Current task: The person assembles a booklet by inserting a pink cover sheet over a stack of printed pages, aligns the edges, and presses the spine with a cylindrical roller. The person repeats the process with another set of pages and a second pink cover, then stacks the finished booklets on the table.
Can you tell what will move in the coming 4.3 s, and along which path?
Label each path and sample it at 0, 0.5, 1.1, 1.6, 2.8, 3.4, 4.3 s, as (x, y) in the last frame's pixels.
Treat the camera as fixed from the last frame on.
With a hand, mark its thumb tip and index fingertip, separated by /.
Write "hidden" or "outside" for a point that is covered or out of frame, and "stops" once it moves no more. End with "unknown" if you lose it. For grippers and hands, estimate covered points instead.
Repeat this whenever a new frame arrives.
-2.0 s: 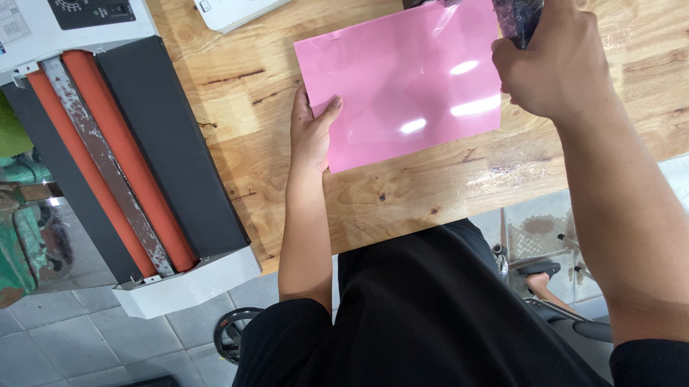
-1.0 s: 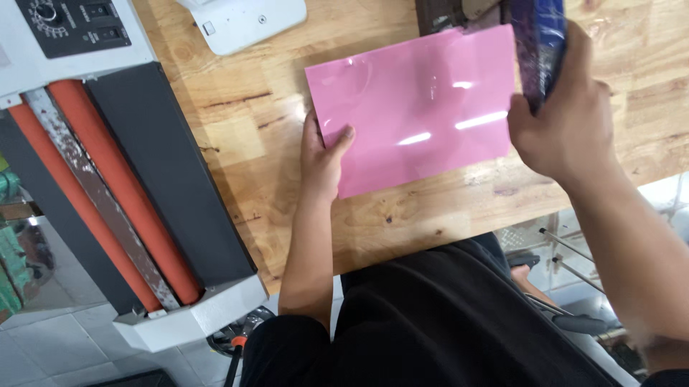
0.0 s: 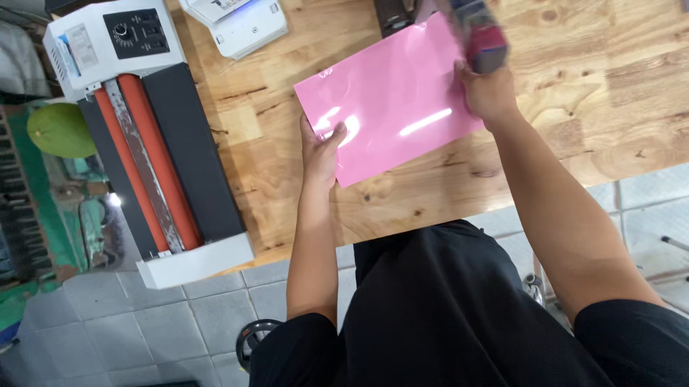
glossy pink booklet: (390, 100) (466, 162) (483, 170) (496, 184) (493, 187) (514, 232) outside
heavy-duty stapler with blue base: (452, 22) outside stops
left hand: (345, 122)/(319, 99) (413, 174)/(392, 151) (490, 230)/(494, 206) (459, 173)/(454, 170) (472, 234)/(485, 205) (473, 219)/(466, 199) outside
right hand: (455, 62)/(464, 59) (526, 143)/(528, 133) (567, 143)/(530, 145) (581, 140)/(527, 148) (551, 160)/(524, 162) (563, 256)/(580, 240) outside

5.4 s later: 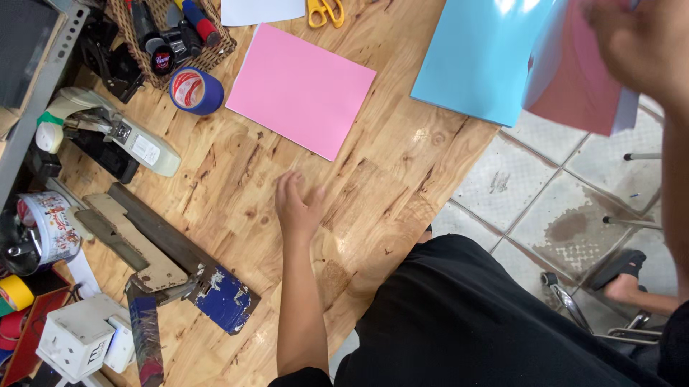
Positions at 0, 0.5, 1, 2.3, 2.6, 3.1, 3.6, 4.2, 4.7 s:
glossy pink booklet: (576, 70) (460, 46) (394, 101) (453, 87) (381, 82) (239, 119) (343, 105) (434, 44) (463, 54)
light blue booklet: (479, 59) (479, 59) (479, 59) (479, 59) (530, 65) (499, 35) (550, 23) stops
left hand: (323, 188)/(303, 172) (329, 197)/(308, 179) (352, 116)/(360, 108) (446, 52)/(426, 43) (386, 70)/(362, 58) (234, 141)/(192, 147) (381, 96)/(355, 84) (312, 130)/(300, 118) (285, 113)/(285, 115)
right hand: (598, 19)/(595, 19) (528, 15)/(528, 12) (465, 121)/(457, 98) (513, 113)/(529, 113) (553, 93)/(557, 97) (439, 67)/(451, 48) (394, 131)/(389, 70) (482, 12)/outside (469, 14)/outside

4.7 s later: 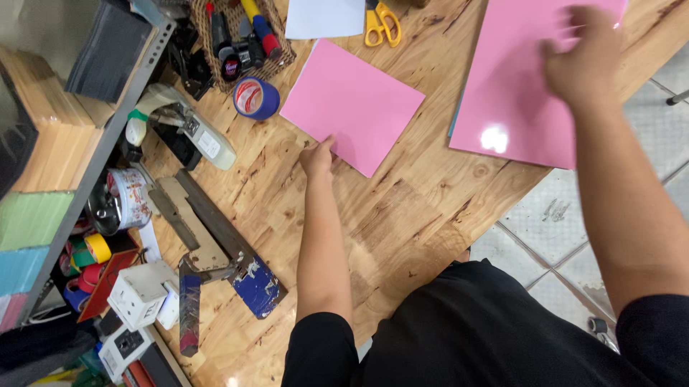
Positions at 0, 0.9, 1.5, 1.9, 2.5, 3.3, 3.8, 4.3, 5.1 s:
paper stack with pink cover: (352, 108) (348, 98) (337, 142) (283, 294) (281, 316) (283, 319) (346, 310) (347, 323) (361, 334)
left hand: (334, 127)/(333, 128) (338, 116)/(336, 120) (324, 163)/(310, 153) (268, 319)/(258, 306) (270, 349)/(263, 345) (273, 349)/(267, 341) (352, 353)/(331, 324) (355, 380)/(355, 348) (318, 337)/(320, 331)
right hand: (542, 45)/(564, 15) (384, 87)/(399, 64) (384, 155)/(391, 106) (324, 268)/(307, 248) (312, 292)/(308, 286) (320, 299)/(317, 289) (387, 292)/(394, 276) (379, 298)/(390, 282) (383, 283)/(379, 276)

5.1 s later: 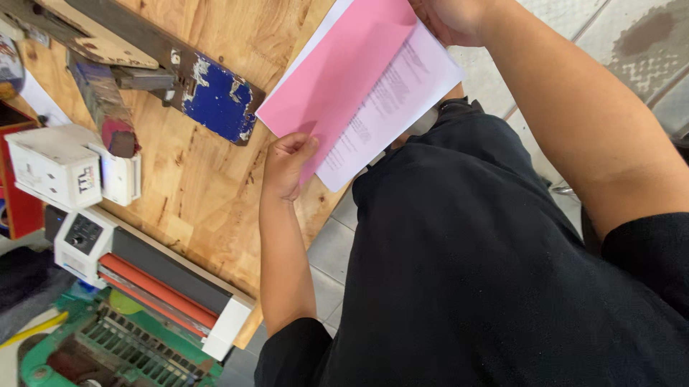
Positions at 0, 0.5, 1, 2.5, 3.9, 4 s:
paper stack with pink cover: (371, 97) (364, 99) (365, 95) (320, 40) outside outside
left hand: (314, 141)/(314, 135) (254, 132)/(252, 120) (310, 142)/(301, 120) (285, 119)/(243, 127) (265, 71)/(233, 73) (268, 74)/(231, 76)
right hand: outside/(380, 6) outside/(383, 13) outside/(384, 16) outside outside outside

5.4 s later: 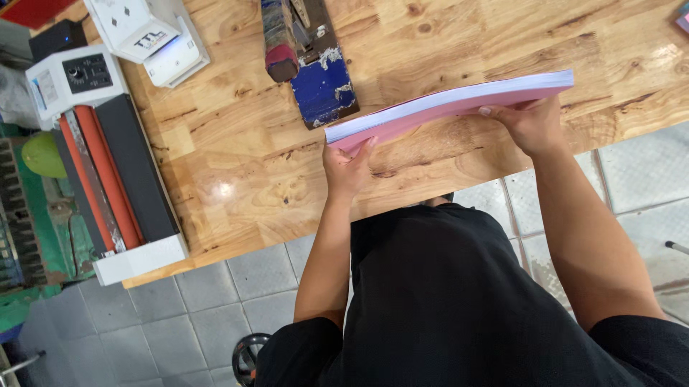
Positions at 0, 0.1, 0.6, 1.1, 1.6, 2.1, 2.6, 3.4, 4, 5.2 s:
paper stack with pink cover: (447, 108) (445, 109) (447, 91) (489, 60) (501, 44) (486, 58) (481, 60) (479, 60) (502, 31) hidden
clear plastic cover sheets: hidden hidden hidden hidden hidden hidden outside outside outside (361, 143)
left hand: (375, 139)/(365, 127) (373, 140)/(362, 125) (381, 128)/(375, 117) outside outside outside outside outside outside (310, 179)/(271, 173)
right hand: (482, 109)/(487, 93) (482, 110)/(487, 94) (488, 104)/(499, 89) (544, 42)/(554, 32) (546, 35)/(540, 27) (530, 51)/(529, 41) (530, 54)/(528, 38) (534, 58)/(528, 47) (556, 3)/outside unknown

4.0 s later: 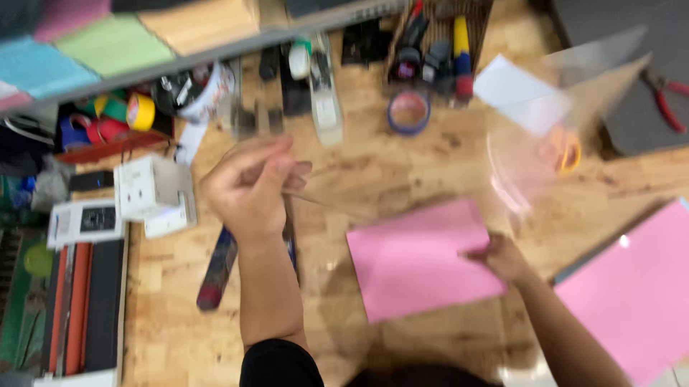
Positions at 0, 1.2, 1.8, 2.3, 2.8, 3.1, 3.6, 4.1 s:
paper stack with pink cover: (425, 260) hidden (281, 344) outside (262, 352) (253, 357) (264, 354) (259, 367)
clear plastic cover sheets: (463, 145) (302, 322) (280, 343) hidden hidden hidden hidden hidden
left hand: (298, 153)/(290, 141) (251, 346)/(219, 333) (231, 348)/(230, 334) outside (219, 370)/(202, 360) (219, 374)/(203, 360) (232, 363)/(213, 354) (224, 378)/(204, 366)

